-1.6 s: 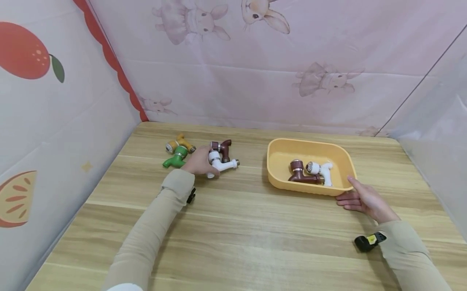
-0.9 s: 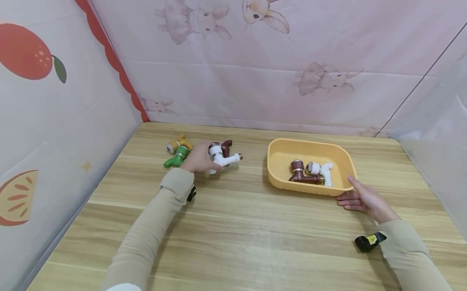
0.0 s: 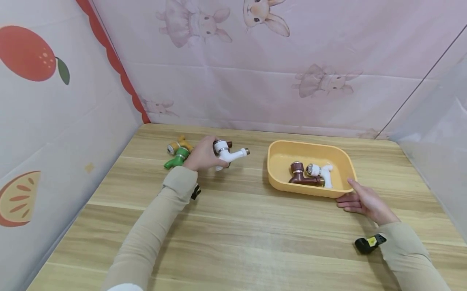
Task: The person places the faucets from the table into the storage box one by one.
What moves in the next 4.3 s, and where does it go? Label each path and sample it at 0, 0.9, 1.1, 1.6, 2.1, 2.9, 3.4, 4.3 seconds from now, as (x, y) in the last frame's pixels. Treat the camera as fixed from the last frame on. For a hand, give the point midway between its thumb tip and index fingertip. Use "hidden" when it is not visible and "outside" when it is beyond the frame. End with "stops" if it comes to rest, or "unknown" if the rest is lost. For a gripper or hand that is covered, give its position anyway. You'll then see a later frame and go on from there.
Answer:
white faucet: (228, 154) (242, 149) (245, 147) (254, 143) (263, 141) (277, 143) (285, 144) (295, 151)
left hand: (222, 154) (234, 148) (237, 147) (247, 144) (256, 141) (269, 143) (276, 144) (284, 150)

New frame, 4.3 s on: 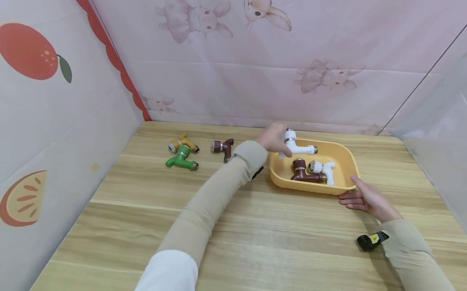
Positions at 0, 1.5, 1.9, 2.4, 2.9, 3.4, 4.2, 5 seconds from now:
white faucet: (297, 147) (289, 168) stops
left hand: (286, 147) (289, 147) (286, 146) (283, 145) (278, 144) (271, 146) (258, 151) (247, 151)

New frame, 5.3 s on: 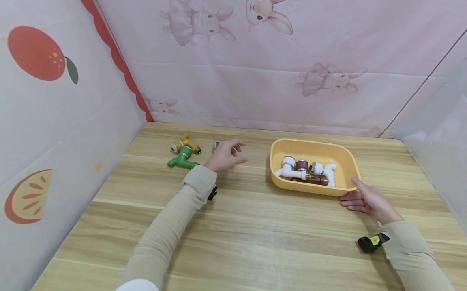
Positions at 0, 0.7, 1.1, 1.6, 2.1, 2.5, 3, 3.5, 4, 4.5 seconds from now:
brown faucet: (216, 145) (216, 145) (216, 145) (216, 145) (216, 145) (216, 145) (228, 149) (227, 149) (227, 147) (228, 142)
left hand: (243, 152) (234, 147) (228, 145) (220, 140) (218, 141) (220, 145) stops

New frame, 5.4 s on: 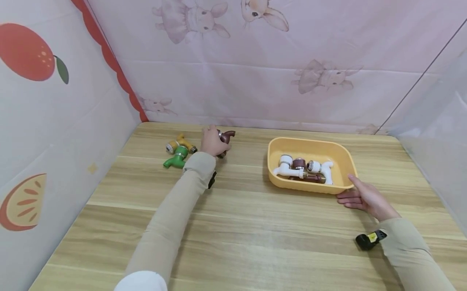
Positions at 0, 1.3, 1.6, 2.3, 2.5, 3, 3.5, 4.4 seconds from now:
brown faucet: (225, 138) (231, 135) (234, 134) (242, 131) (244, 131) (254, 130) (264, 128) (279, 134)
left hand: (220, 137) (226, 132) (229, 130) (236, 127) (239, 126) (248, 125) (258, 124) (272, 129)

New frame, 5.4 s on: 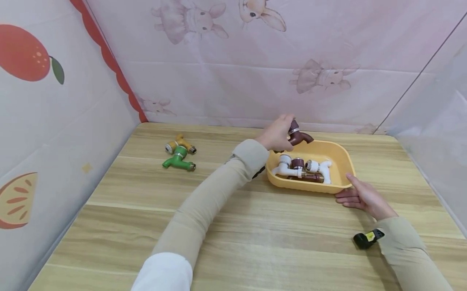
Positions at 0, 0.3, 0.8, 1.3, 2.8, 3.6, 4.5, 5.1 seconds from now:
brown faucet: (297, 137) (302, 141) (311, 143) (316, 145) (311, 156) (306, 157) stops
left hand: (289, 132) (296, 134) (304, 138) (310, 141) (312, 146) (300, 147) (287, 148) (275, 151)

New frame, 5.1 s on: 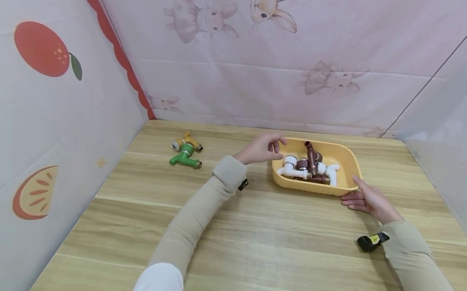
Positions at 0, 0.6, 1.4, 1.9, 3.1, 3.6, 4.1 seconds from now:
left hand: (282, 151) (270, 151) (248, 151) (238, 151) (214, 153) (205, 156) (193, 155)

